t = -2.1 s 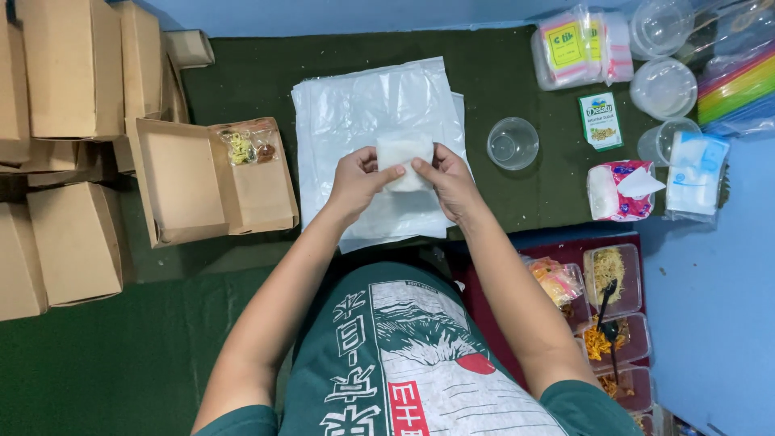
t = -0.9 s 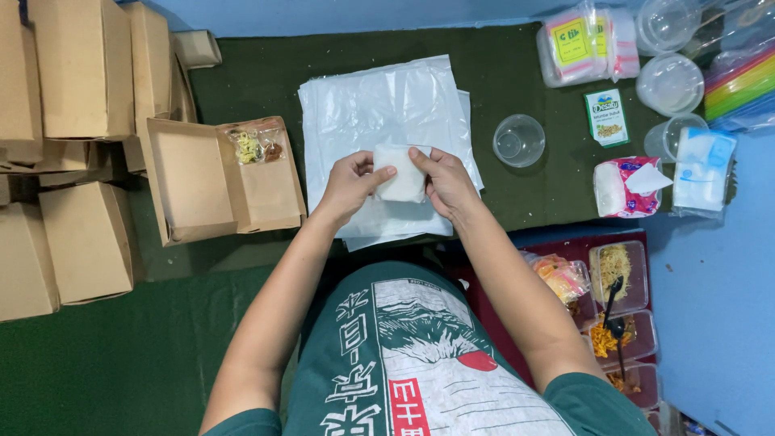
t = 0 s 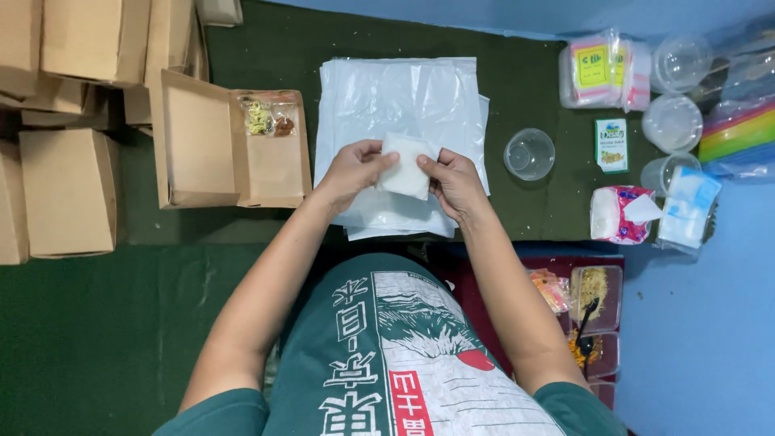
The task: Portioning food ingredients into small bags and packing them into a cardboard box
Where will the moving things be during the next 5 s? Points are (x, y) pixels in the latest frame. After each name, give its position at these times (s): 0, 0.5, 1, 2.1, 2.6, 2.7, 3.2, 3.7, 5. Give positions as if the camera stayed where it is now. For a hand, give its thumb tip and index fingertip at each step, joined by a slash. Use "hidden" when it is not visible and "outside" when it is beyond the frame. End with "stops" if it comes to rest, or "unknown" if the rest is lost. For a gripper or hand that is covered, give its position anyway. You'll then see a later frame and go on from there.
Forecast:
white wrapped food packet: (406, 166) (392, 160) (376, 163) (270, 160) (262, 157) (265, 157) (270, 161) (286, 151) (255, 161)
left hand: (400, 156)/(395, 150) (385, 161)/(379, 145) (368, 165)/(359, 146) (238, 189)/(236, 184) (255, 186)/(255, 178) (259, 181)/(261, 176) (273, 183)/(267, 167) (293, 146)/(285, 121) (259, 190)/(257, 181)
right hand: (414, 157)/(416, 153) (397, 159)/(400, 152) (383, 167)/(388, 158) (281, 159)/(286, 163) (284, 163)/(296, 161) (286, 161)/(302, 168) (302, 168)/(302, 156) (309, 179)/(305, 155) (301, 156)/(296, 119)

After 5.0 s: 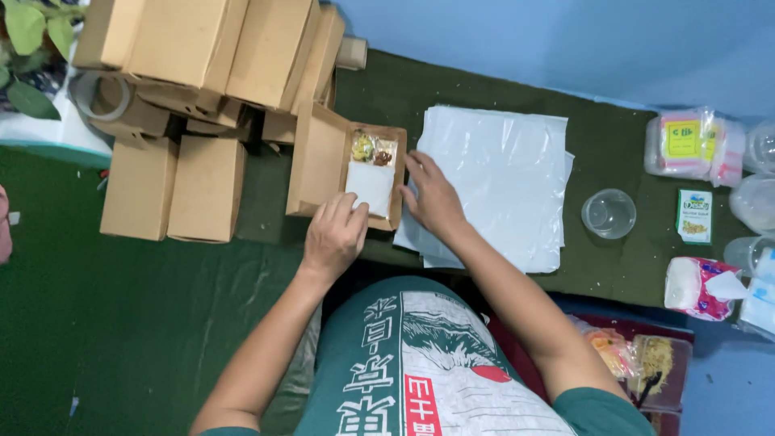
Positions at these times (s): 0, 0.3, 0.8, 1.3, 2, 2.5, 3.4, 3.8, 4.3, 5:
brown cardboard meal box: (356, 171) (356, 172) (361, 170) (371, 172) (369, 172) (369, 174) (370, 173) (327, 210) (284, 194) (283, 194)
left hand: (365, 212)/(366, 205) (357, 231)/(360, 224) (332, 213)/(325, 192) (385, 217)/(398, 205) (386, 232)/(396, 211) (386, 229)/(388, 220) (389, 217)/(359, 186) (345, 258)/(310, 225) (310, 241)/(272, 208) (313, 236)/(272, 205)
right hand: (402, 188)/(405, 156) (402, 181)/(401, 145) (405, 179)/(409, 145) (408, 179)/(414, 145) (402, 174)/(399, 122) (399, 169)/(399, 132) (392, 200)/(396, 182) (408, 205)/(412, 184) (415, 202)/(420, 176) (415, 207)/(423, 182)

